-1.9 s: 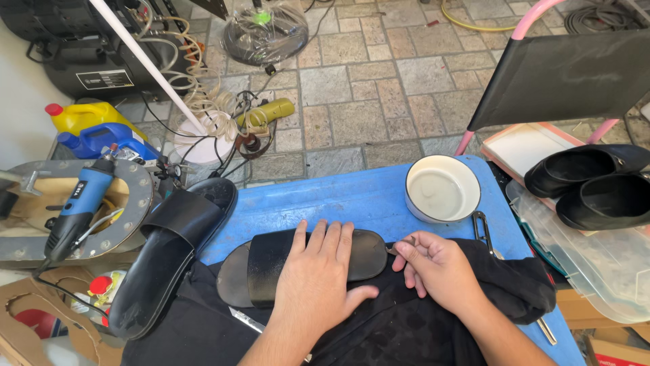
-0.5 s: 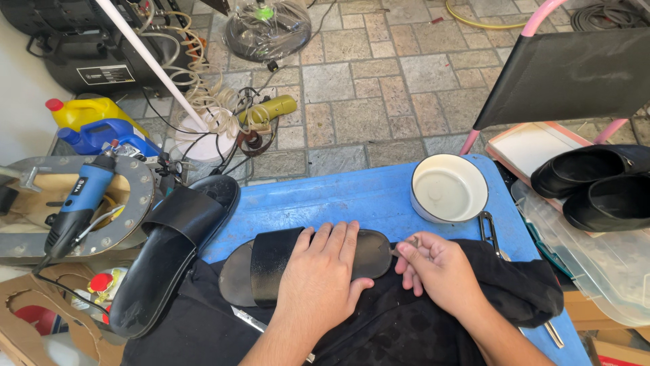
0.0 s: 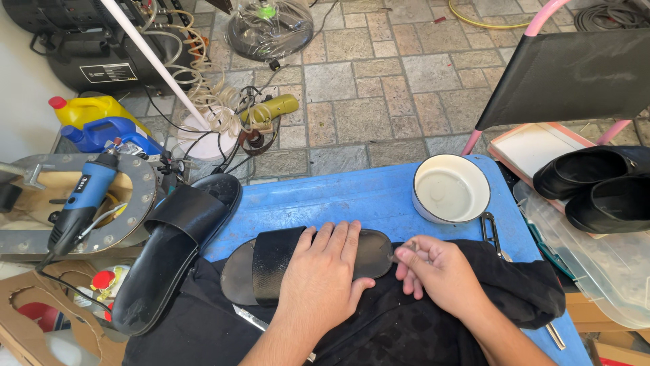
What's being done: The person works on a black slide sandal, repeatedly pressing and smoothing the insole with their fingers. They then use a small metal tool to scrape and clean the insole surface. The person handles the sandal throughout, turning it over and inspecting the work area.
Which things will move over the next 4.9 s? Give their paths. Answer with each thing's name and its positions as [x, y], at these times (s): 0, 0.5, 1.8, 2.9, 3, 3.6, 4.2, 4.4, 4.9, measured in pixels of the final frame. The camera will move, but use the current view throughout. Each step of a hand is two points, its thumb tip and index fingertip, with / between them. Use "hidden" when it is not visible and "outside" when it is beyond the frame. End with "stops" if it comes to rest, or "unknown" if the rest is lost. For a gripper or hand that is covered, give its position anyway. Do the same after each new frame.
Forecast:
small metal scraping tool: [395, 255] [393, 259] [396, 256] [396, 248] [395, 247] [411, 237] [408, 237] stops
left hand: [374, 283]/[352, 222] [371, 282]/[351, 222] [374, 282]/[352, 221] [372, 283]/[352, 223] [371, 282]/[351, 222] [378, 280]/[382, 231] [385, 278]/[391, 246] [385, 279]/[389, 253] [386, 281]/[389, 254]
right hand: [401, 250]/[399, 263] [397, 254]/[397, 266] [398, 252]/[401, 266] [400, 245]/[400, 258] [398, 248]/[399, 260] [413, 237]/[409, 244] [416, 241]/[410, 238] [410, 246]/[406, 243] [414, 244]/[406, 242]

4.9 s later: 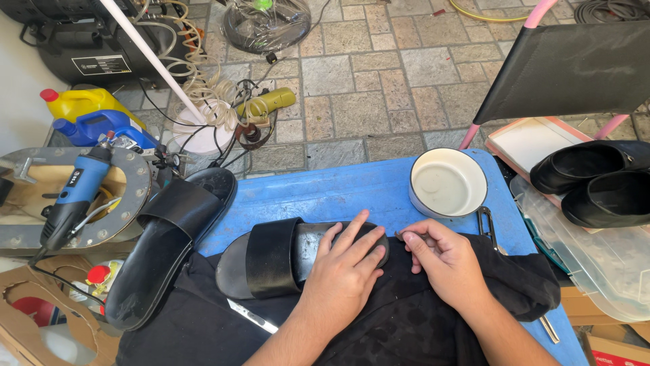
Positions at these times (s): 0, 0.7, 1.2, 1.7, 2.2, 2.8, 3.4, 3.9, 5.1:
black slide sandal: [302, 257] [301, 258] [301, 258] [301, 258] [300, 258] [300, 258] [301, 258] [320, 252] [339, 222]
small metal scraping tool: [401, 236] [401, 232] [410, 256] [421, 283] stops
left hand: [381, 275]/[384, 249] [382, 273]/[385, 243] [382, 271]/[386, 250] [384, 273]/[385, 254] [383, 272]/[384, 254] [382, 275]/[373, 264] [382, 271]/[356, 212] [389, 297]/[391, 241] [388, 292]/[389, 220]
right hand: [409, 239]/[402, 237] [410, 236]/[404, 235] [405, 267]/[413, 269] [409, 254]/[413, 255] [407, 253]/[412, 255] [408, 253]/[412, 255] [407, 254]/[403, 236] [403, 282]/[385, 236] [397, 262]/[385, 233]

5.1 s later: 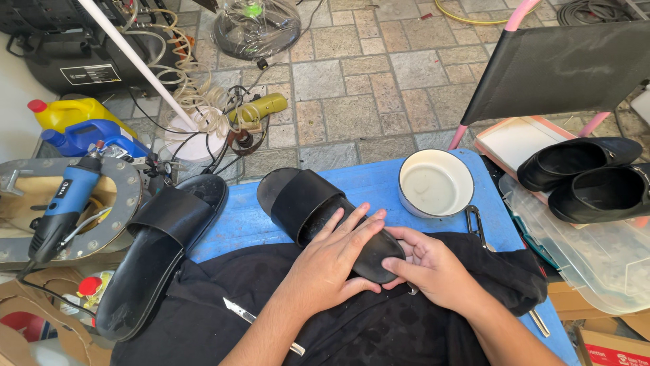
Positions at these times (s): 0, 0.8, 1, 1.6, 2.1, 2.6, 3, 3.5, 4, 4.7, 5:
right hand: [389, 264]/[377, 235] [397, 262]/[385, 233] [395, 260]/[385, 232] [398, 255]/[386, 234] [400, 252]/[389, 234] [398, 248]/[386, 235] [395, 252]/[385, 237] [398, 254]/[391, 240] [402, 264]/[390, 241] [390, 251]/[385, 244] [396, 260]/[387, 244]

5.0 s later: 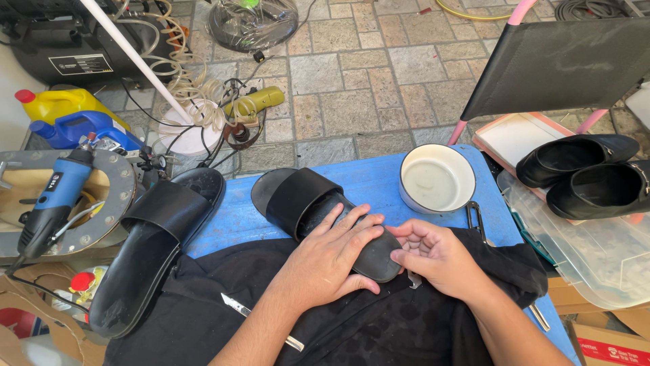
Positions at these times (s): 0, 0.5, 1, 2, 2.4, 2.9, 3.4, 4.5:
left hand: [381, 294]/[377, 228] [380, 294]/[376, 228] [379, 294]/[375, 228] [383, 283]/[382, 230] [385, 266]/[382, 233] [380, 267]/[382, 233] [370, 262]/[384, 232] [370, 261]/[384, 231]
right hand: [396, 255]/[387, 239] [390, 253]/[384, 239] [386, 247]/[385, 240] [391, 256]/[391, 247] [403, 249]/[390, 242] [402, 265]/[388, 242] [387, 265]/[387, 243] [388, 270]/[390, 244]

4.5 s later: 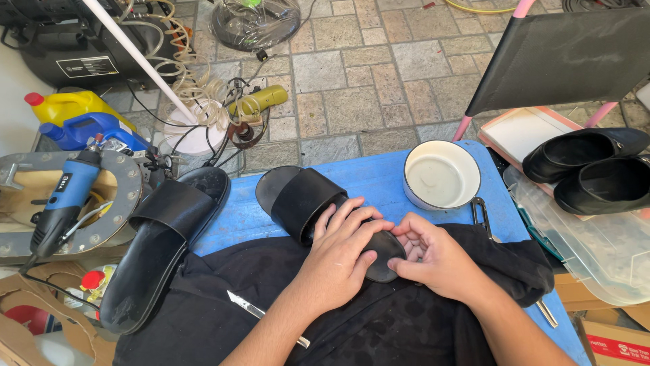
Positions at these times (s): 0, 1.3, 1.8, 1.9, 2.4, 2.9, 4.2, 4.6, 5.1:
left hand: [374, 258]/[387, 228] [370, 256]/[387, 228] [363, 254]/[387, 228] [361, 252]/[385, 227] [358, 251]/[384, 224] [360, 250]/[383, 225] [391, 260]/[388, 231] [397, 260]/[392, 229] [400, 264]/[394, 227]
right hand: [392, 267]/[393, 242] [393, 267]/[393, 244] [387, 260]/[393, 244] [391, 264]/[392, 242] [391, 238]/[389, 241] [392, 256]/[389, 241] [415, 236]/[400, 230] [412, 238]/[405, 235] [409, 242]/[405, 239]

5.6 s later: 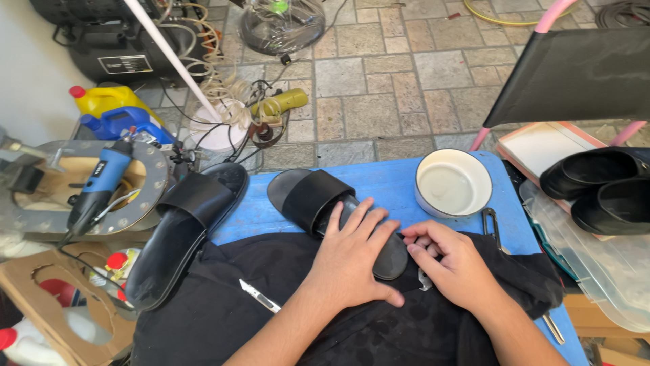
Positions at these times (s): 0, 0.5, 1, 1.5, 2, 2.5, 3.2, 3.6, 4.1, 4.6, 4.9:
black slide sandal: [338, 223] [314, 246] [294, 257] [317, 246] [318, 244] [325, 234] stops
left hand: [397, 304]/[392, 225] [339, 336]/[362, 287] [283, 277]/[249, 241] [293, 223]/[288, 203] [302, 309]/[286, 264] [310, 302]/[292, 255] [307, 291]/[295, 251] [302, 294]/[297, 253] [307, 297]/[296, 254] [312, 305]/[294, 250] [311, 306]/[296, 255]
right hand: [412, 250]/[408, 236] [401, 262]/[395, 250] [400, 259]/[397, 251] [402, 262]/[395, 254] [380, 287]/[372, 263] [361, 307]/[352, 269] [363, 302]/[353, 268] [362, 303]/[353, 269] [362, 304]/[353, 270] [362, 305]/[352, 271] [360, 305]/[353, 251]

